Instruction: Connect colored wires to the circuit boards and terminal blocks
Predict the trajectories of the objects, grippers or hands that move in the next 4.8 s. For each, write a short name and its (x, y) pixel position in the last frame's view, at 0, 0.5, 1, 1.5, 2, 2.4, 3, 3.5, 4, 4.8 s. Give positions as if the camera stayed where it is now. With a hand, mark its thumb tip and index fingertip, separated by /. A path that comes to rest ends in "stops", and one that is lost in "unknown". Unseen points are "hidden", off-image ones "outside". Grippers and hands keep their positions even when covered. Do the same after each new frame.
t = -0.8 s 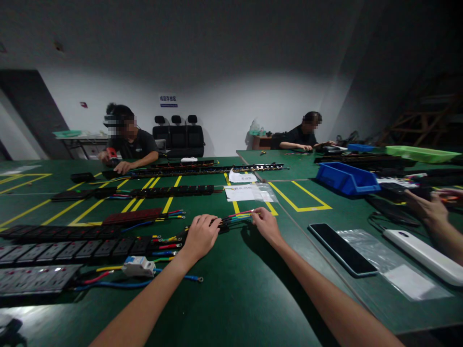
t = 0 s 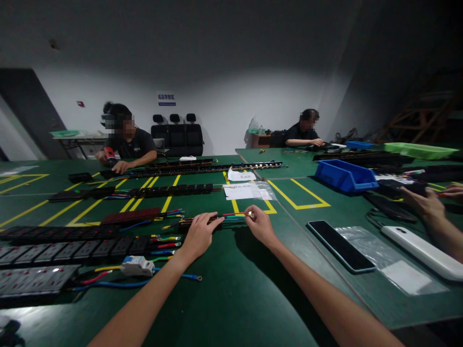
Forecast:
right hand: (247, 217)/(245, 216) (247, 216)/(245, 216) (247, 216)/(245, 216) (247, 216)/(245, 216) (247, 216)/(245, 216) (247, 216)/(245, 216) (255, 210)/(254, 218) (246, 211)/(251, 218) (245, 210)/(251, 217) (255, 206)/(257, 217)

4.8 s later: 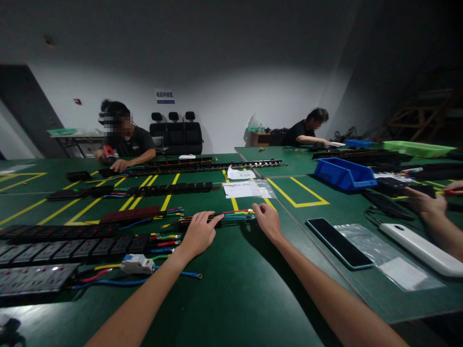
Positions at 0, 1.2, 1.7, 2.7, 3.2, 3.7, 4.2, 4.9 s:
right hand: (255, 204)/(256, 215) (245, 207)/(251, 212) (253, 207)/(256, 220) (248, 209)/(251, 220) stops

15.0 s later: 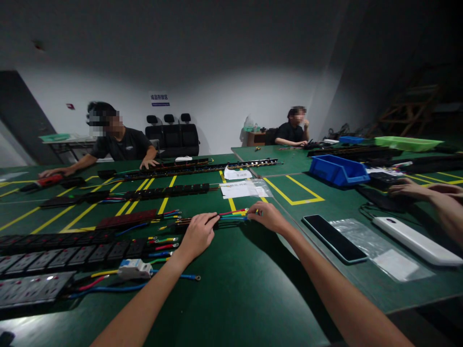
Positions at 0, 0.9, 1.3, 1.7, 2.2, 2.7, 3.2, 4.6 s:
right hand: (249, 215)/(248, 215) (250, 217)/(251, 218) stops

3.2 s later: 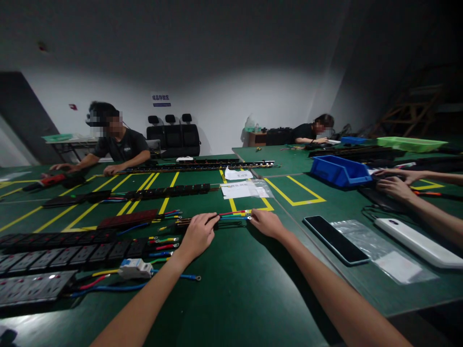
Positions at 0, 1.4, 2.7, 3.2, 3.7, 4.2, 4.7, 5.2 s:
right hand: (251, 217)/(253, 220) (251, 218)/(253, 220) (251, 219)/(253, 221) (258, 207)/(257, 216) (243, 210)/(252, 222) stops

